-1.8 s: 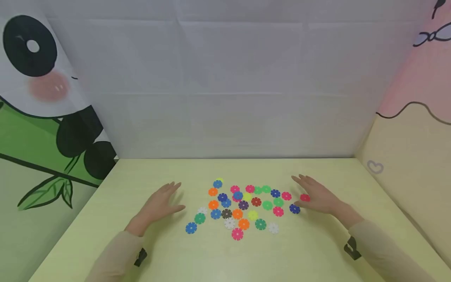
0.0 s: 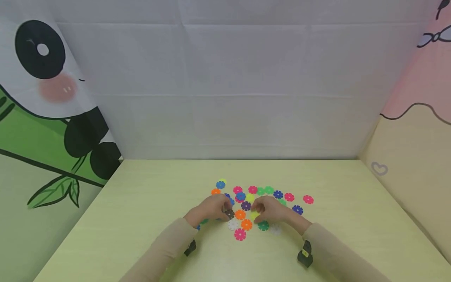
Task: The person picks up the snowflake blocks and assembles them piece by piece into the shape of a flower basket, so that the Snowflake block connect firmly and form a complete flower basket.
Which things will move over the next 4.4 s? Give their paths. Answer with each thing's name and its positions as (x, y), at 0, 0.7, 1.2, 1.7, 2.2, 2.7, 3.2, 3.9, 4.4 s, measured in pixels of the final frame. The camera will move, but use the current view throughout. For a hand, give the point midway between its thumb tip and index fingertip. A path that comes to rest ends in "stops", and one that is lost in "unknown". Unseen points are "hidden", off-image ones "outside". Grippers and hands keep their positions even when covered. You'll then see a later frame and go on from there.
brown snowflake block: (230, 214) (230, 209) (239, 197) (238, 199) (241, 202) (236, 205) (232, 207) (243, 205) (245, 206)
yellow snowflake block: (255, 215) (255, 210) (248, 195) (246, 196) (245, 198) (240, 199) (235, 200) (243, 199) (245, 197)
pink snowflake block: (281, 212) (281, 212) (281, 212) (281, 212) (281, 212) (281, 212) (280, 210) (259, 202) (250, 201)
left hand: (224, 215) (223, 209) (233, 197) (233, 199) (235, 199) (230, 202) (224, 205) (234, 202) (235, 201)
right hand: (247, 216) (247, 209) (242, 195) (240, 195) (240, 198) (258, 199) (272, 211) (254, 202) (245, 200)

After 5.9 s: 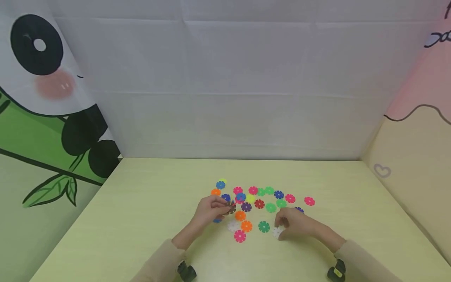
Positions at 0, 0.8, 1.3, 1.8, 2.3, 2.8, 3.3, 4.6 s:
brown snowflake block: (232, 208) (244, 209) (246, 207) (240, 208) (236, 207) (243, 205) (242, 203) (247, 209)
yellow snowflake block: (231, 202) (243, 200) (243, 198) (236, 199) (232, 199) (237, 196) (236, 194) hidden
pink snowflake block: (235, 204) (248, 201) (249, 198) (241, 200) (237, 200) (244, 195) (242, 192) (244, 200)
white snowflake block: (277, 232) (252, 205) (253, 202) (245, 203) (242, 202) (249, 198) (247, 195) (251, 199)
dark green snowflake block: (264, 226) (264, 226) (264, 226) (264, 226) (264, 226) (252, 205) (248, 200) (256, 206)
left hand: (223, 206) (236, 204) (237, 201) (230, 204) (226, 204) (233, 201) (232, 199) (235, 196)
right hand: (270, 231) (247, 206) (248, 202) (251, 211) (257, 226) (247, 205) (245, 201) (250, 205)

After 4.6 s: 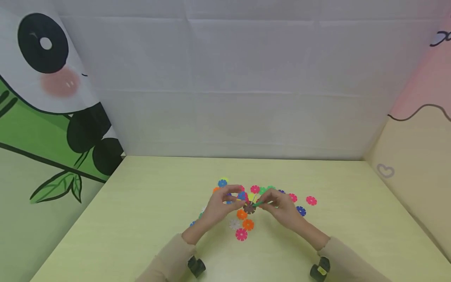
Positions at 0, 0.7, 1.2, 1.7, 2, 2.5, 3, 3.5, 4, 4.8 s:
brown snowflake block: (249, 208) (244, 211) (241, 212) (246, 204) (246, 204) (247, 204) (248, 205) (251, 207) (248, 214) (243, 212)
pink snowflake block: (246, 198) (240, 202) (236, 203) (239, 197) (240, 197) (241, 198) (242, 200) (243, 201) (238, 209) (233, 208)
white snowflake block: (253, 198) (245, 201) (241, 202) (245, 196) (244, 196) (244, 196) (245, 195) (247, 198) (243, 205) (237, 203)
dark green snowflake block: (258, 204) (249, 205) (247, 206) (250, 196) (250, 196) (251, 196) (252, 196) (254, 198) (249, 205) (243, 204)
light green snowflake block: (273, 207) (273, 207) (272, 205) (256, 202) (254, 202) (253, 202) (254, 201) (258, 202) (256, 208) (248, 205)
dark blue snowflake block: (301, 211) (301, 211) (301, 211) (301, 211) (301, 211) (301, 211) (301, 211) (301, 211) (297, 209) (291, 205)
left hand: (237, 195) (236, 202) (233, 202) (235, 196) (235, 194) (236, 194) (238, 193) (239, 199) (240, 207) (233, 206)
right hand: (252, 204) (260, 202) (266, 205) (251, 202) (250, 202) (249, 203) (249, 202) (252, 204) (267, 203) (283, 205)

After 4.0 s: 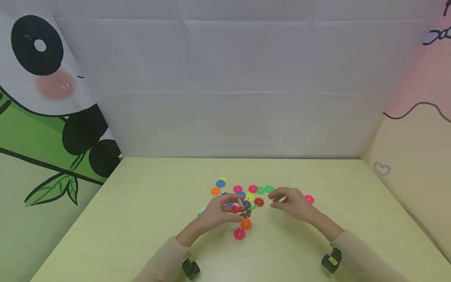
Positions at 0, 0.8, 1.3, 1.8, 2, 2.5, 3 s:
yellow snowflake block: hidden hidden hidden (233, 215) (233, 215) (241, 212) (245, 216)
dark green snowflake block: (247, 204) (240, 203) (244, 194) (240, 203) (240, 203) (245, 200) (245, 200)
light green snowflake block: (253, 208) (246, 205) (250, 196) (246, 207) (246, 207) (251, 201) (250, 199)
dark blue snowflake block: (294, 207) (288, 204) (254, 203) (245, 216) (245, 215) (252, 207) (256, 202)
right hand: (264, 202) (281, 204) (250, 204) (241, 215) (241, 215) (248, 208) (254, 200)

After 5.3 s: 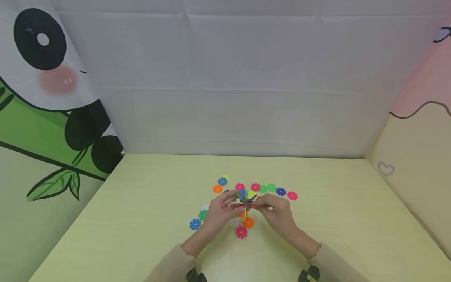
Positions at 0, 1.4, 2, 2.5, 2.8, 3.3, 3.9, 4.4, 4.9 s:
brown snowflake block: (247, 204) (223, 197) (232, 198) (237, 204) (237, 204) (240, 206) (229, 201) (222, 205) (234, 212)
yellow snowflake block: (245, 216) (222, 206) (229, 209) (235, 211) (239, 213) (242, 215) (229, 209) (222, 214) (232, 221)
dark green snowflake block: (240, 197) (216, 192) (225, 193) (229, 199) (230, 199) (232, 202) (222, 196) (215, 200) (229, 205)
light green snowflake block: (247, 195) (222, 189) (231, 189) (234, 196) (235, 196) (238, 197) (227, 192) (222, 197) (236, 204)
dark blue snowflake block: (252, 199) (227, 192) (236, 192) (241, 196) (241, 196) (244, 198) (233, 194) (226, 199) (243, 204)
pink snowflake block: (254, 205) (231, 198) (240, 197) (245, 202) (245, 202) (247, 204) (237, 200) (232, 204) (244, 213)
orange snowflake block: (249, 222) (247, 223) (252, 219) (244, 209) (244, 208) (246, 209) (235, 206) (228, 211) (238, 220)
light green snowflake block: (280, 209) (280, 209) (280, 209) (280, 209) (280, 209) hidden hidden (278, 212) (265, 205)
left hand: (236, 199) (211, 192) (221, 195) (225, 200) (227, 200) (229, 202) (218, 198) (212, 201) (223, 203)
right hand: (246, 206) (239, 223) (245, 215) (239, 210) (239, 211) (240, 211) (256, 203) (271, 211) (260, 201)

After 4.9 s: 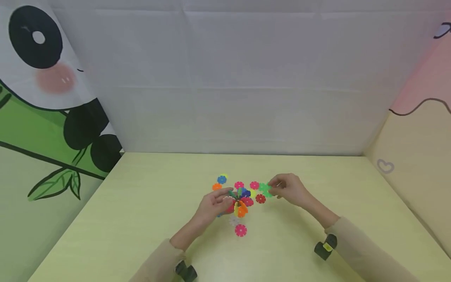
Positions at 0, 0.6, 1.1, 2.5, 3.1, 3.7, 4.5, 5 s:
white snowflake block: hidden hidden (229, 200) (229, 195) (221, 200) (219, 197) (220, 200) (223, 199)
dark blue snowflake block: (246, 193) (250, 201) (247, 203) (247, 202) (238, 204) (237, 199) (239, 196) (240, 197)
pink snowflake block: (247, 202) (252, 210) (247, 211) (243, 210) hidden hidden (237, 206) (240, 205)
orange snowflake block: (242, 209) (245, 214) (242, 215) (239, 212) (231, 213) (232, 213) (233, 212) (235, 212)
light green snowflake block: (268, 192) (251, 189) (250, 192) (245, 191) (239, 193) (235, 190) stops
dark red snowflake block: (261, 199) (261, 199) (261, 199) (261, 199) (261, 199) (259, 200) (245, 200) (245, 199)
left hand: (227, 194) (232, 197) (230, 196) (236, 191) (226, 197) (223, 196) (225, 193) (227, 193)
right hand: (263, 189) (246, 186) (245, 189) (241, 188) (255, 194) (254, 198) (242, 195) (239, 194)

